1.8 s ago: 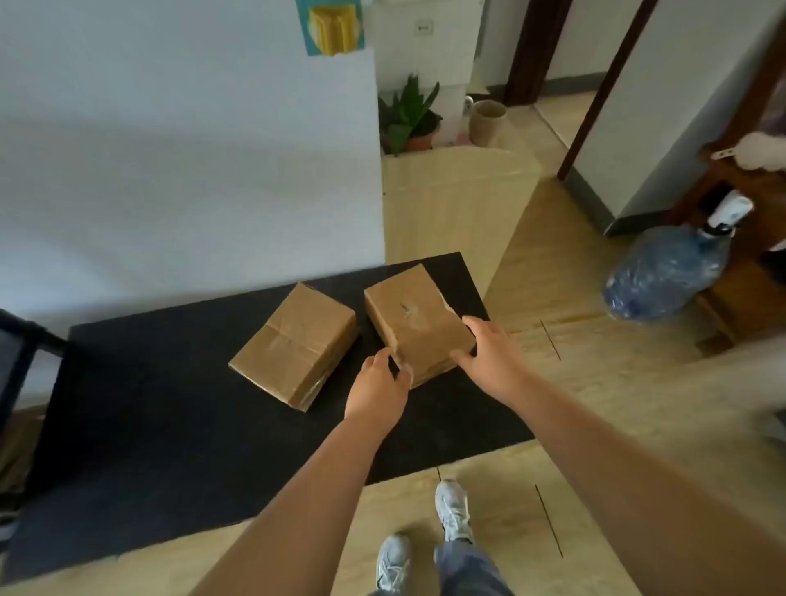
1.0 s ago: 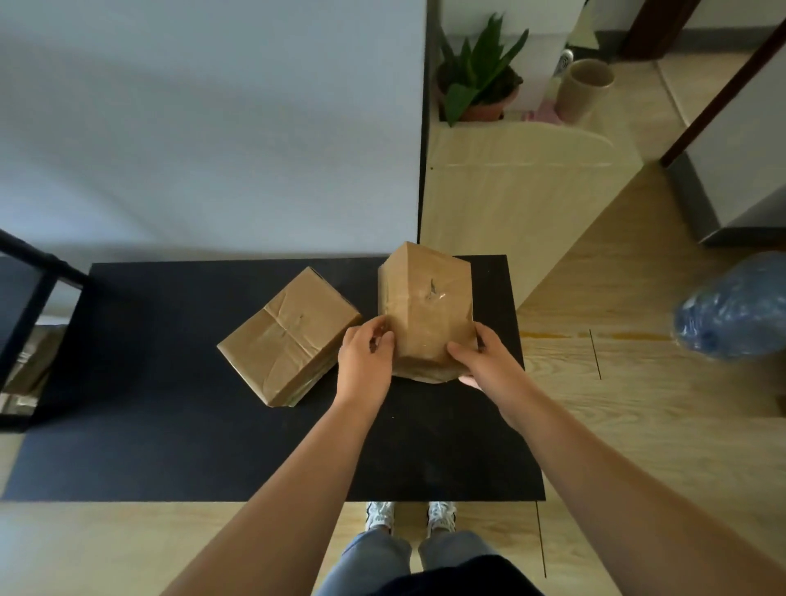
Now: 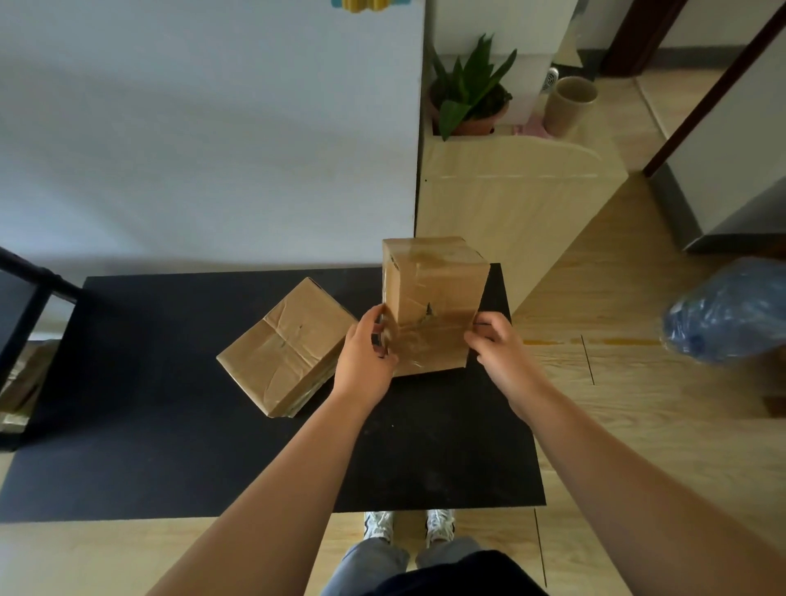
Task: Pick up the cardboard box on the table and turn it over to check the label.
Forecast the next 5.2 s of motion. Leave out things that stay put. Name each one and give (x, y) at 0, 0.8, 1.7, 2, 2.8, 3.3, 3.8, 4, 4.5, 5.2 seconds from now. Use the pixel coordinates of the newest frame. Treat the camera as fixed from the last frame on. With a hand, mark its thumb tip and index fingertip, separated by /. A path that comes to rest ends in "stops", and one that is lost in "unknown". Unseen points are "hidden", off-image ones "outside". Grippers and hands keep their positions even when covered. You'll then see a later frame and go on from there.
cardboard box with shipping label N294: (431, 305) (438, 310) (432, 326) (449, 336) (439, 348) (434, 358) (452, 317) (461, 300) (457, 261) (457, 268)
left hand: (395, 354)/(380, 302) (397, 294)/(387, 278) (403, 363)/(397, 346) (412, 360)/(416, 355) (402, 337)/(384, 315) (416, 363)/(388, 358) (409, 313)/(388, 302) (403, 294)/(394, 283) (381, 255)/(362, 230) (360, 293)/(353, 225)
right hand: (467, 332)/(465, 319) (481, 286)/(474, 290) (460, 353)/(475, 354) (473, 360)/(502, 341) (483, 350)/(519, 322) (450, 365)/(462, 362) (473, 318)/(485, 301) (496, 302)/(496, 283) (557, 284)/(519, 247) (530, 330)/(510, 235)

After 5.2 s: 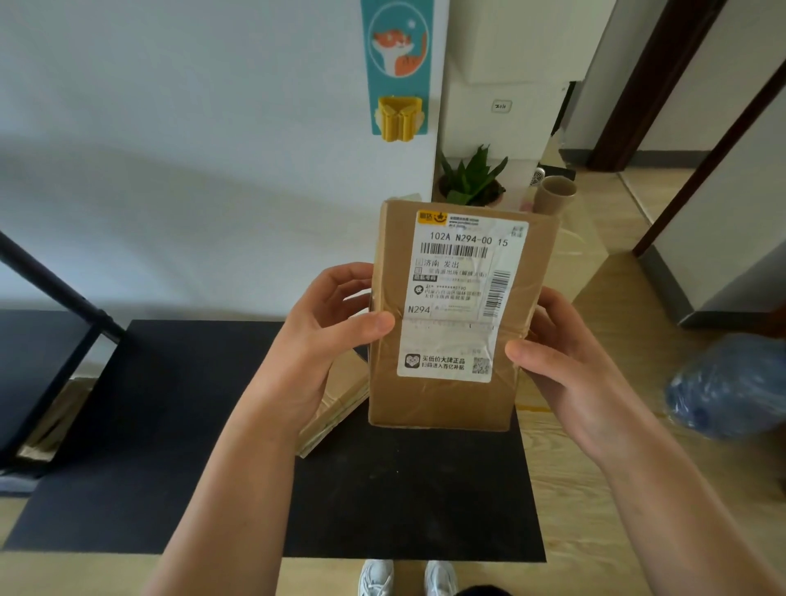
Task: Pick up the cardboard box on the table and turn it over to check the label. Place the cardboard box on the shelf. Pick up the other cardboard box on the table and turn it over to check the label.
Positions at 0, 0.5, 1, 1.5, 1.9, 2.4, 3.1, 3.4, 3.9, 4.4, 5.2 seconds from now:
cardboard box with shipping label N294: (458, 315) (446, 320) (413, 334) (238, 415) outside outside outside outside outside outside outside
left hand: (389, 326)/(384, 281) (391, 290)/(392, 296) (363, 302)/(359, 313) (149, 472)/(139, 438) outside outside outside outside outside outside outside
right hand: (510, 360)/(498, 294) (520, 317)/(492, 312) (466, 349)/(452, 325) (236, 454)/(249, 411) outside outside outside outside outside outside outside

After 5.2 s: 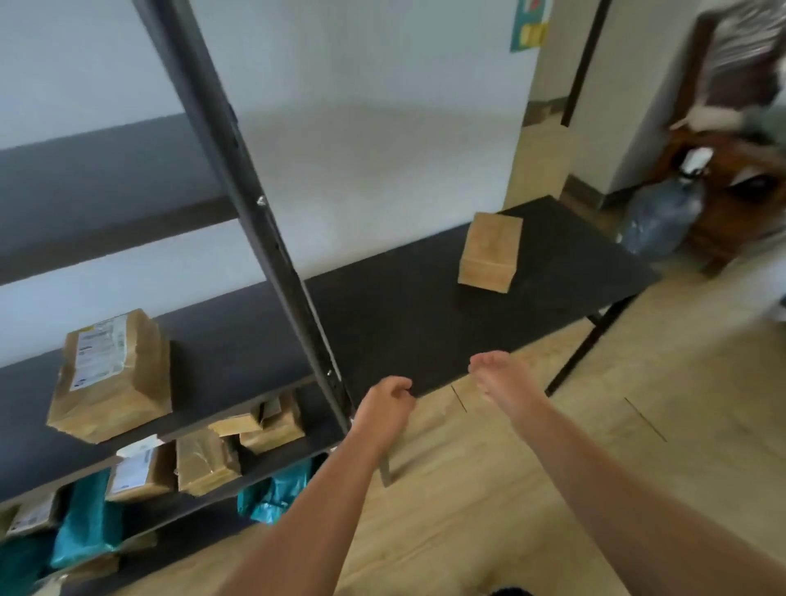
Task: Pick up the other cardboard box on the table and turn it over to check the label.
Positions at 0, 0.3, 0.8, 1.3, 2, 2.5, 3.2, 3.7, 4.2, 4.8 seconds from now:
cardboard box with shipping label G155: (491, 252) (491, 252) (491, 252) (503, 253) (515, 250) (498, 224) (501, 231) (505, 238) (504, 255) (505, 265)
left hand: (411, 392)/(414, 381) (490, 339)/(482, 326) (483, 255)/(476, 247) (502, 257)/(482, 251) (512, 231)/(498, 240) (488, 193)/(478, 217) (503, 217)/(483, 217) (506, 240)/(486, 230) (506, 255)/(489, 256) (496, 252)/(475, 240)
right hand: (471, 372)/(469, 366) (544, 347)/(545, 330) (554, 272)/(552, 270) (540, 247)/(537, 245) (542, 225)/(534, 226) (532, 179)/(521, 202) (521, 195)/(515, 204) (532, 203)/(532, 216) (534, 243)/(533, 244) (541, 253)/(523, 234)

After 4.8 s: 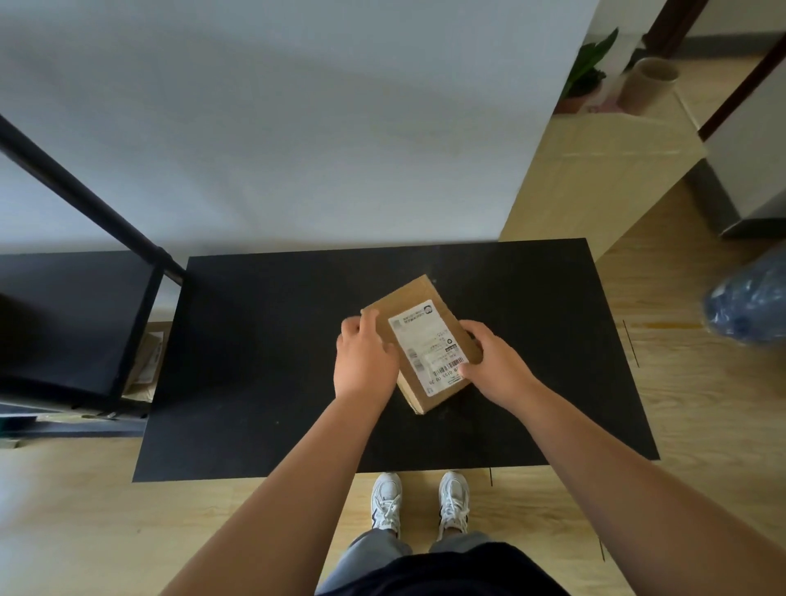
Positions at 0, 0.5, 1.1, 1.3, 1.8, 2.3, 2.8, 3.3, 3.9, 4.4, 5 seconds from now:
cardboard box with shipping label G155: (424, 344) (428, 350) (431, 337) (433, 341) (428, 326) (423, 252) (440, 243) (453, 246) (421, 253) (422, 268) (447, 260)
left hand: (387, 341)/(374, 306) (390, 344)/(367, 297) (385, 337)/(370, 327) (401, 354)/(388, 361) (403, 350)/(397, 345) (393, 271)/(369, 265) (398, 278)/(365, 230) (383, 311)/(352, 203) (342, 267)/(361, 243) (353, 313)/(345, 239) (353, 326)/(340, 218)
right hand: (461, 366)/(462, 318) (468, 344)/(501, 322) (440, 350)/(475, 336) (449, 348)/(475, 325) (445, 343)/(460, 324) (463, 294)/(469, 253) (499, 276)/(484, 213) (531, 315)/(511, 191) (491, 284)/(471, 231) (486, 344)/(489, 224) (512, 318)/(495, 219)

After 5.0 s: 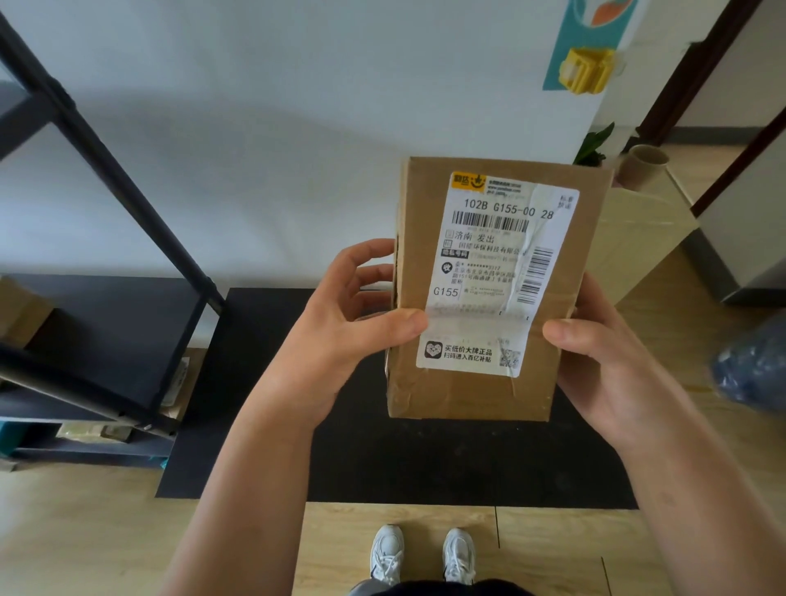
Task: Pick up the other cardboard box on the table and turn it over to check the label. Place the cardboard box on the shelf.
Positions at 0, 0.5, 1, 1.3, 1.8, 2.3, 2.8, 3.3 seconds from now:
cardboard box with shipping label G155: (489, 289) (480, 283) (382, 332) (290, 438) outside outside hidden outside
left hand: (421, 331)/(403, 254) (411, 320)/(396, 252) (341, 351)/(338, 326) (248, 472)/(248, 434) outside outside unknown
right hand: (539, 337)/(522, 263) (519, 340)/(514, 263) (427, 365)/(426, 326) (332, 468)/(341, 416) outside outside unknown

